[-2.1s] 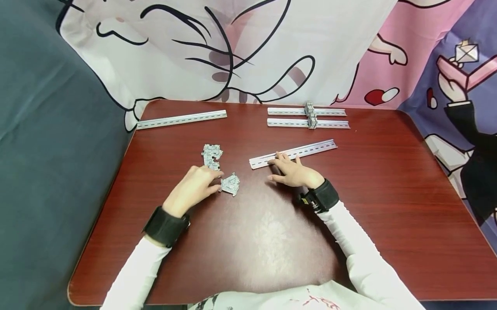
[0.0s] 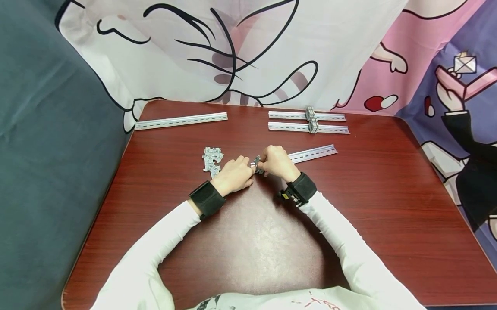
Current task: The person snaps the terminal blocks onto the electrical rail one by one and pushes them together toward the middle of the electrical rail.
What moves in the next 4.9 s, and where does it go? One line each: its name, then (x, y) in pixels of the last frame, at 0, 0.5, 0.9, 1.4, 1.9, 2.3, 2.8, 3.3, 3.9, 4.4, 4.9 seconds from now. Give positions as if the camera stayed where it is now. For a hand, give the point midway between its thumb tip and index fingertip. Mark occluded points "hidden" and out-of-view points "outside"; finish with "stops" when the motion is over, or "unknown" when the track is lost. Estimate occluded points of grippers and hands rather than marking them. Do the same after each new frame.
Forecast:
gray terminal block: (235, 190) (235, 190) (235, 190) (235, 190) (235, 190) (235, 190) (231, 186) (231, 187) (245, 173) (267, 152) (274, 152)
left hand: (245, 179) (244, 178) (243, 180) (243, 179) (242, 174) (228, 173) (216, 180) (219, 184) (231, 177) (252, 158) (246, 167)
right hand: (253, 166) (255, 166) (254, 164) (253, 164) (255, 162) (248, 169) (227, 184) (227, 188) (241, 175) (256, 156) (268, 154)

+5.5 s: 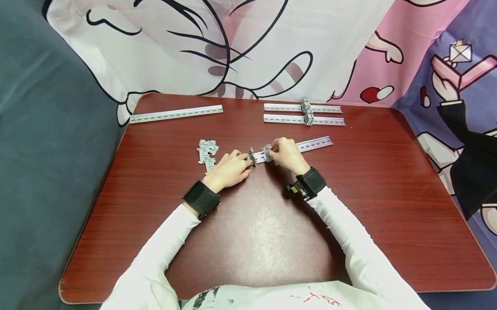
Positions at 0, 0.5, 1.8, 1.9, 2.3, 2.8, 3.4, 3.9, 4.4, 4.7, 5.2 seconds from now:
gray terminal block: (210, 167) (210, 167) hidden hidden (212, 168) (212, 166) (219, 163) (247, 159) (256, 156) (266, 150) (291, 144)
left hand: (245, 168) (245, 171) (227, 166) (220, 164) (206, 165) (207, 164) (215, 164) (241, 158) (253, 156) (247, 154) (242, 169)
right hand: (263, 152) (259, 155) (253, 150) (255, 149) (263, 151) (266, 155) (264, 154) (252, 157) (254, 156) (261, 150) (286, 144)

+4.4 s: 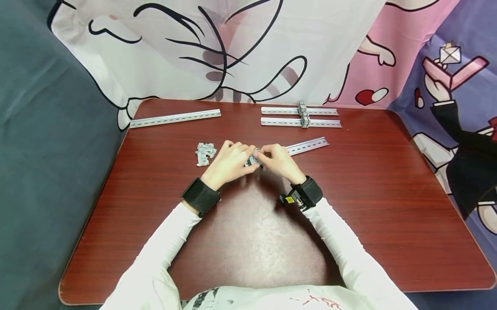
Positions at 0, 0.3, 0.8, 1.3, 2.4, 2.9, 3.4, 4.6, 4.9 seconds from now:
gray terminal block: (253, 158) (262, 152) (287, 145) (301, 145) (300, 145) (300, 145) (301, 145) (291, 148) (290, 147)
left hand: (250, 157) (244, 156) (240, 171) (244, 174) stops
right hand: (250, 157) (258, 151) (283, 146) (296, 143) (298, 145) (298, 145) (297, 145) (286, 148) (279, 143)

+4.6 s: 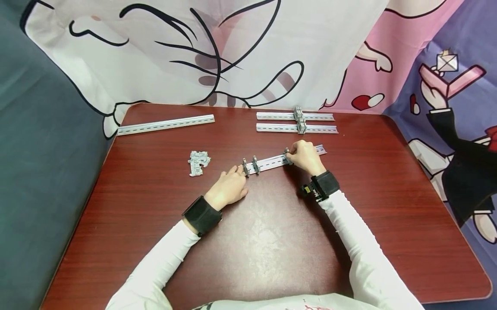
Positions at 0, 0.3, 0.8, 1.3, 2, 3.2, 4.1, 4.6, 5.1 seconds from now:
gray terminal block: (256, 165) (256, 165) (256, 164) (256, 164) (256, 163) (271, 158) (281, 156) (285, 154) (287, 155)
right hand: (282, 155) (276, 151) (254, 167) (255, 168) (255, 169) (270, 164) (280, 161) (284, 160) (285, 160)

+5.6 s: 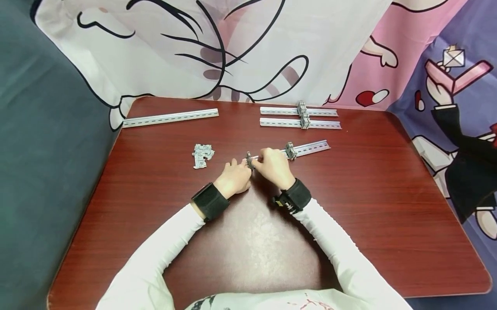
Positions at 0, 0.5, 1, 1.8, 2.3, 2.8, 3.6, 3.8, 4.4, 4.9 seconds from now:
slotted metal rail: (287, 154) (287, 154) (286, 153) (286, 154) (287, 153) (287, 153) (287, 154) (287, 154) (289, 154) (298, 151)
gray terminal block: (249, 161) (250, 159) (258, 157) (269, 155) (273, 153) (281, 152) (287, 149) (287, 149) (290, 148) (299, 145)
gray terminal block: (290, 152) (290, 152) (290, 152) (290, 152) (290, 152) (290, 152) (289, 148) (289, 147) (292, 146) (300, 143)
gray terminal block: (293, 151) (293, 151) (293, 151) (293, 151) (293, 151) (293, 151) (291, 147) (292, 147) (294, 146) (303, 144)
left hand: (243, 179) (244, 178) (242, 177) (241, 176) (242, 174) (242, 174) (242, 173) (236, 167) (200, 173) (195, 175)
right hand: (252, 163) (248, 163) (257, 162) (268, 160) (274, 159) (281, 156) (287, 152) (286, 154) (291, 155) (297, 152)

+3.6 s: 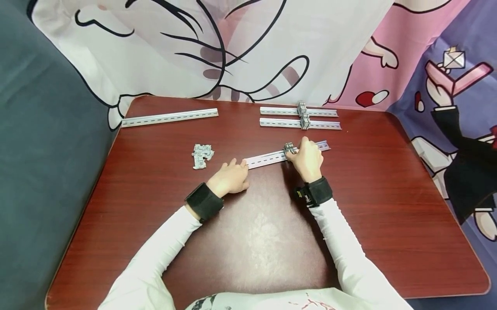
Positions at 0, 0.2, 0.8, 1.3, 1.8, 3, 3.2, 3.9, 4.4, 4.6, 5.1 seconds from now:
slotted metal rail: (287, 155) (288, 154) (290, 154) (298, 151) (303, 148) (306, 137) stops
gray terminal block: (287, 150) (287, 149) (290, 148) (299, 145) (303, 142) (305, 132) (305, 132) (307, 136) stops
gray terminal block: (290, 149) (289, 148) (292, 147) (301, 144) (305, 141) (308, 132) (308, 132) (309, 136) stops
gray terminal block: (292, 148) (293, 147) (295, 147) (303, 144) (307, 141) (310, 132) (310, 132) (311, 137) stops
slotted metal rail: (170, 117) (170, 117) (170, 117) (170, 117) (170, 117) (170, 117) (170, 117) (170, 118) (172, 120) (176, 121) (183, 123)
left hand: (242, 173) (237, 167) (200, 174) (195, 175) unknown
right hand: (288, 153) (286, 155) (291, 156) (298, 153) (303, 150) (304, 137) (304, 136) (332, 147) (346, 161) (344, 163) (341, 162)

